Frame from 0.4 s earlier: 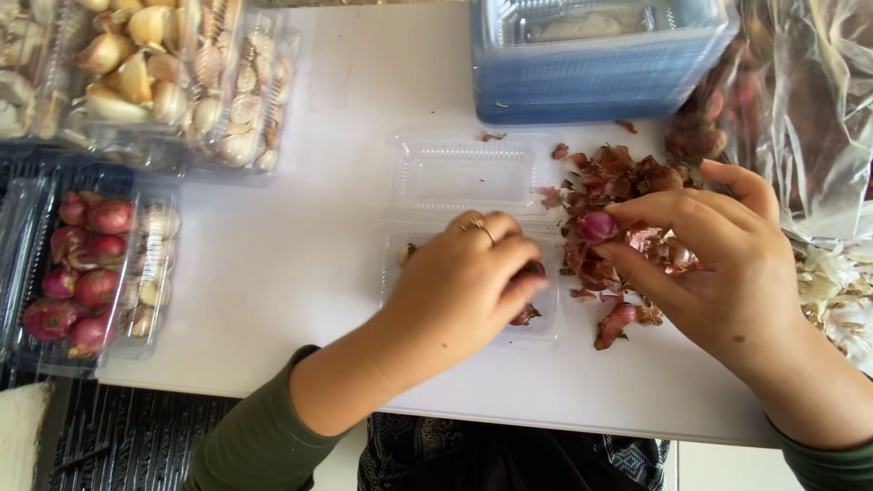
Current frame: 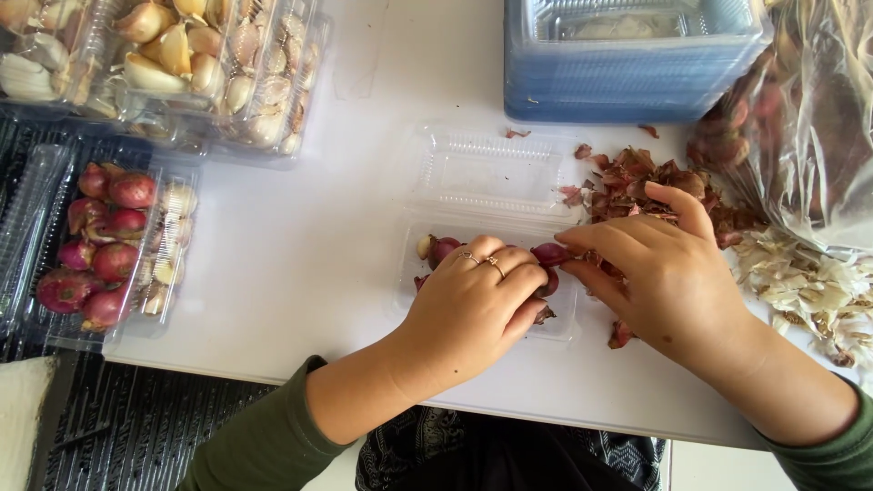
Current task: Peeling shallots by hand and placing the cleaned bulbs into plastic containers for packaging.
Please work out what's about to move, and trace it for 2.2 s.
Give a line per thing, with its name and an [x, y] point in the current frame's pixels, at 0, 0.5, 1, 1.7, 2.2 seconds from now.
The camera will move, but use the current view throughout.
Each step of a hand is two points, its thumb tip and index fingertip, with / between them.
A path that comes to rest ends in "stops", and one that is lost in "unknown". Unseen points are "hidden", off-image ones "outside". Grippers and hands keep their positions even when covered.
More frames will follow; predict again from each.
small peeled purple shallot: [550, 254] [537, 252] [537, 256] [485, 256] [485, 256]
clear plastic clamshell container: [491, 229] [491, 229] [491, 229] [476, 226] [448, 224]
left hand: [544, 299]/[536, 285] [536, 292]/[542, 277] [459, 236]/[470, 223] [390, 201]/[365, 146] [354, 214]/[343, 173]
right hand: [569, 256]/[571, 245] [561, 253]/[547, 246] [555, 275]/[545, 253] [574, 194]/[577, 161] [587, 211]/[574, 192]

